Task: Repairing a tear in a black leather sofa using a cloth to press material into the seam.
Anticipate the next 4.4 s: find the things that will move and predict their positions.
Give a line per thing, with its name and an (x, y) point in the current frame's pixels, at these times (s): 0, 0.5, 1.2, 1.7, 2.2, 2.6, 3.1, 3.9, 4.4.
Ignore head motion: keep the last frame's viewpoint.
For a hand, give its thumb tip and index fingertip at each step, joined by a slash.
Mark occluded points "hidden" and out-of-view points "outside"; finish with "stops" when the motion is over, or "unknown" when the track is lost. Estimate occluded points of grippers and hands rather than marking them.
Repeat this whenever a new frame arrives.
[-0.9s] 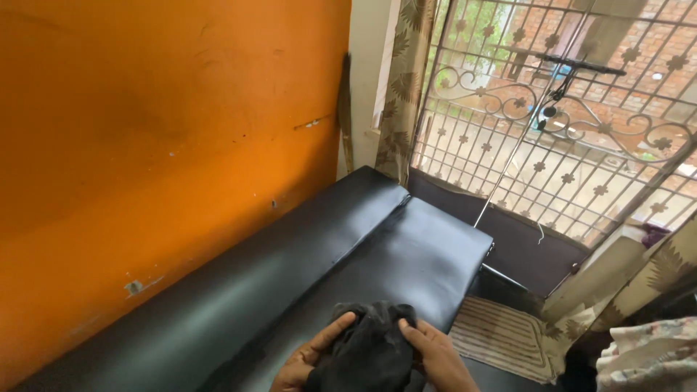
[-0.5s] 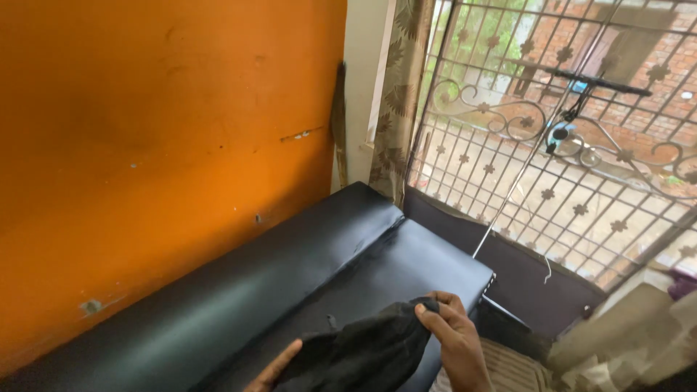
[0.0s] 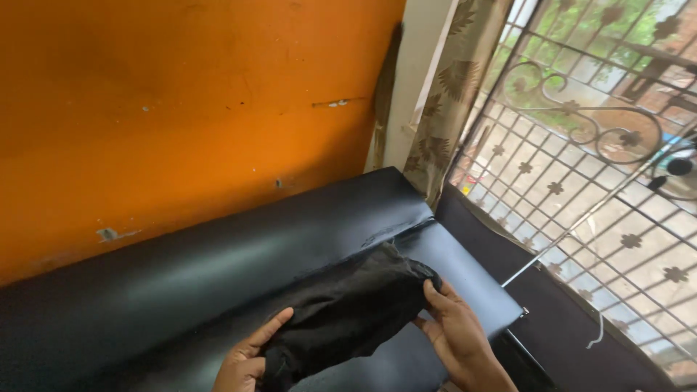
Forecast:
frayed black cloth: (346, 314) (370, 263) (394, 275) (432, 254) (351, 270) (337, 271) (338, 268) (369, 261) (407, 255)
left hand: (271, 368)/(287, 316) (330, 261)/(327, 242) (378, 266)/(376, 261) (338, 331)/(325, 339) (285, 329)/(263, 339) (286, 329)/(265, 337) (280, 331)/(259, 341) (281, 330)/(261, 339) (288, 333)/(264, 341)
right hand: (427, 277)/(413, 274) (414, 245)/(403, 251) (412, 268)/(407, 262) (428, 238)/(425, 240) (324, 291)/(312, 280) (311, 295)/(298, 291) (305, 297)/(291, 291) (339, 280)/(329, 275) (388, 255)/(381, 250)

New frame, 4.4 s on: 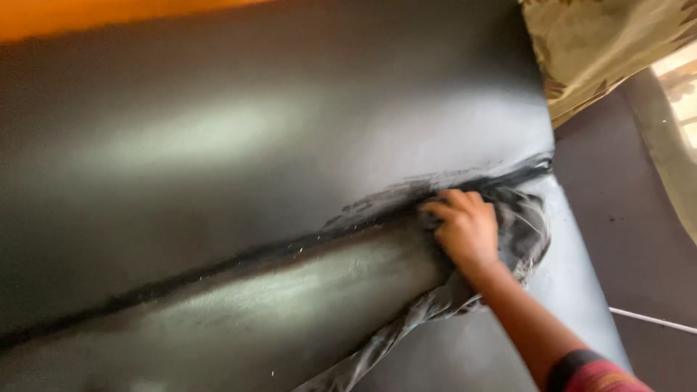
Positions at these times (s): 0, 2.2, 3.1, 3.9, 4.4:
frayed black cloth: (495, 245) (543, 241) (566, 223) (572, 272) (570, 265)
left hand: (163, 346)/(94, 369) (318, 283)/(287, 275) unknown
right hand: (443, 224)/(428, 207) (513, 193)/(510, 183) (502, 176)/(504, 181) (528, 227)/(550, 220) (527, 227)/(551, 219)

